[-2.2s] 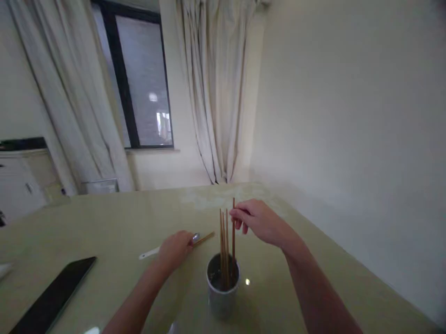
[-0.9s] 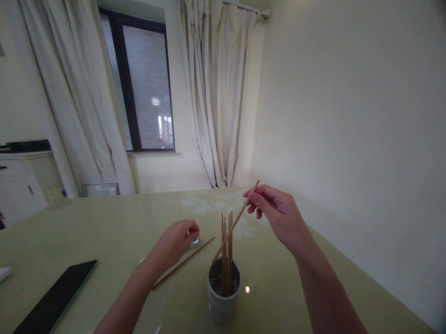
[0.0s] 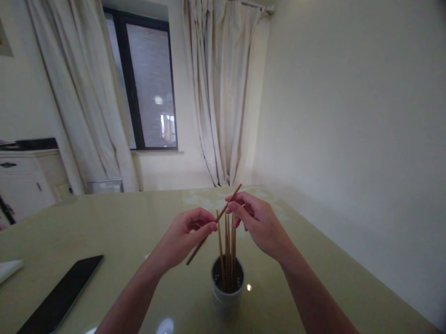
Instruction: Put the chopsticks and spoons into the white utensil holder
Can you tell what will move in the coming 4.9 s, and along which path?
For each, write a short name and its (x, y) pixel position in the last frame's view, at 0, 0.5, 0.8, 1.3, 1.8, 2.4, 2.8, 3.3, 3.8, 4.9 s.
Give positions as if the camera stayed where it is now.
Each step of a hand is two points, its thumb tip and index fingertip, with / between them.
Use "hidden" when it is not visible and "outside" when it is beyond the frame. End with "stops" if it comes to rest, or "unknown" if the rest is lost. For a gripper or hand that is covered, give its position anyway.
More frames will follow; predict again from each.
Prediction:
small round metal spoon: (168, 257) (168, 257) (168, 257) (168, 257) (168, 257) (168, 257) (188, 241) (220, 224) (238, 229) (215, 250)
larger oval metal spoon: (169, 260) (169, 260) (169, 260) (169, 260) (169, 260) (169, 260) (169, 260) hidden hidden (189, 249)
wooden chopstick: (214, 225) (247, 229) (243, 238) hidden hidden hidden hidden hidden hidden hidden
left hand: (217, 223)/(214, 226) (220, 232)/(217, 237) (230, 235)/(229, 235) (233, 238)/(230, 242) (237, 245)/(233, 243) (182, 245)/(184, 247) (182, 249)/(184, 250) (216, 231)/(213, 234) (199, 229)/(199, 236) (175, 255)/(179, 255)
right hand: (229, 202)/(226, 206) (247, 201)/(249, 214) (239, 218)/(244, 231) (230, 236)/(230, 241) (228, 235)/(230, 239) (227, 226)/(240, 235) (235, 211)/(251, 226) (224, 213)/(226, 207) (233, 208)/(231, 210) (217, 236)/(214, 242)

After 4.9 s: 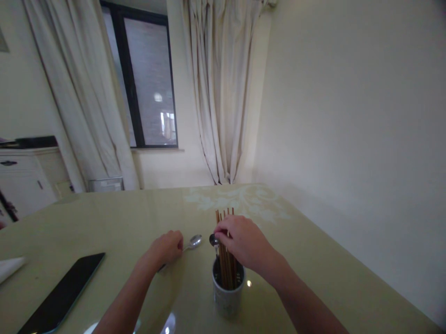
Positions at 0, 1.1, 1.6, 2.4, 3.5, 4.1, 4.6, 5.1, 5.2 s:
white utensil holder: (228, 289) (228, 289) (228, 289) (228, 289) (233, 263) (272, 230) (274, 234) stops
small round metal spoon: (215, 247) (272, 204) stops
larger oval metal spoon: (190, 246) (238, 231) (235, 248) (283, 216) stops
white ceramic spoon: hidden hidden (172, 244) (235, 240) (271, 221) stops
left hand: (176, 251)/(179, 251) (214, 224)/(213, 228) (165, 254)/(167, 254) (219, 271)/(196, 240) (230, 281)/(231, 251) (225, 271)/(227, 258) (235, 285)/(237, 284) (225, 282)/(230, 281) (225, 286)/(230, 282)
right hand: (217, 234)/(214, 239) (240, 223)/(242, 232) (236, 247)/(236, 251) (241, 231)/(240, 239) (227, 262)/(239, 237) (266, 226)/(273, 222) (235, 271)/(235, 243) (201, 296)/(189, 277) (201, 306)/(190, 276)

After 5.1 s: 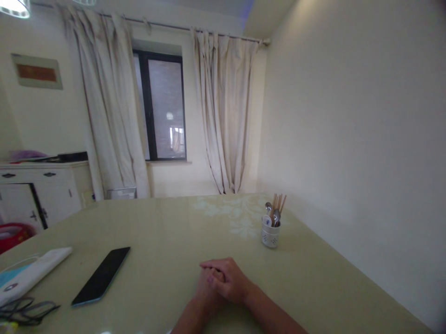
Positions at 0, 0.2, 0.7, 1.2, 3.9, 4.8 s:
white utensil holder: (270, 234) (270, 234) (270, 234) hidden (212, 276) (213, 275)
bundle of wooden chopsticks: (278, 207) (278, 207) (278, 207) (278, 207) (216, 237) (195, 216)
left hand: (229, 279)/(233, 279) (228, 283)/(233, 279) (220, 267)/(223, 274) (222, 268)/(214, 280) (224, 220)/(229, 234) (190, 189)/(197, 196)
right hand: (208, 281)/(199, 267) (208, 288)/(199, 265) (229, 251)/(227, 239) unknown

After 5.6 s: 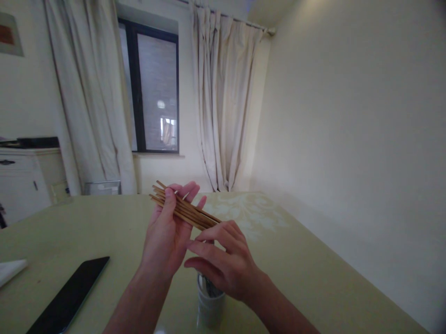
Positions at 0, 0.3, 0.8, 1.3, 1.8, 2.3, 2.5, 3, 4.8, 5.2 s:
small round metal spoon: hidden (210, 252) (210, 252) (210, 252) (210, 252) (210, 253) (215, 251) (229, 228) hidden (207, 242)
larger oval metal spoon: (201, 270) (201, 270) (201, 270) (201, 270) (201, 270) (201, 270) (201, 270) (201, 270) (213, 252) (217, 215)
bundle of wooden chopsticks: hidden hidden hidden hidden (163, 225) (180, 259) (175, 270) (190, 258) (200, 255) (200, 255)
left hand: (171, 188)/(179, 190) (171, 188)/(179, 191) (184, 191)/(187, 192) (184, 189)/(189, 192) (150, 186)/(148, 197) (198, 239)/(198, 243) (199, 244)/(201, 245) (194, 263)/(194, 247) unknown
right hand: (187, 261)/(187, 250) (211, 232)/(211, 235) (207, 241)/(217, 251) (196, 241)/(196, 256) (210, 233)/(207, 238) (209, 248)/(207, 252) (214, 239)/(210, 244) (239, 207)/(237, 211) (209, 237)/(212, 241) (227, 205)/(229, 210)

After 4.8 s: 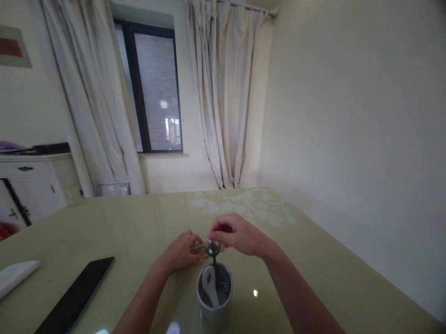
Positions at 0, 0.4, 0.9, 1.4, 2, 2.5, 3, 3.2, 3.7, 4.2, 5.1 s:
larger oval metal spoon: (213, 254) (217, 213) (197, 226) (198, 241) stops
white ceramic spoon: (210, 286) (210, 286) (210, 286) (210, 281) (201, 230) (186, 242) (181, 243) stops
wooden chopstick: hidden hidden hidden hidden hidden hidden hidden (196, 266) (208, 258) (251, 230) (233, 259)
right hand: (208, 237)/(212, 241) (228, 203)/(230, 208) (209, 231)/(209, 219) (207, 266)/(204, 268) (222, 219)/(224, 211) (234, 249)/(232, 250) (235, 249)/(233, 252) (233, 252)/(231, 254) (229, 253)/(229, 250) (260, 225)/(257, 226) (234, 247)/(228, 254)

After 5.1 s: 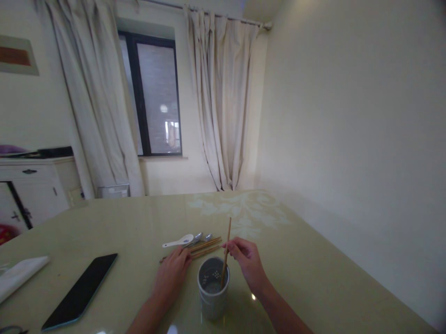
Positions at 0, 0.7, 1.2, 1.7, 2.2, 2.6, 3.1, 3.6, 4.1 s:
wooden chopstick: (226, 252) (215, 253) (215, 253) (215, 253) (215, 253) (215, 253) hidden hidden hidden
wooden chopstick: hidden (220, 247) (245, 236) (220, 252) (220, 252) (220, 252) hidden hidden hidden
wooden chopstick: hidden hidden hidden hidden (235, 231) (247, 238) (219, 255) hidden hidden
wooden chopstick: hidden hidden hidden hidden hidden hidden (206, 245) (264, 219) (239, 243)
right hand: (227, 242)/(222, 249) (221, 243)/(219, 250) (254, 224)/(250, 226) (230, 237)/(225, 249) (242, 228)/(243, 224) (254, 227)/(250, 220) (225, 243)/(221, 248) (266, 217)/(263, 212) (244, 234)/(236, 223)

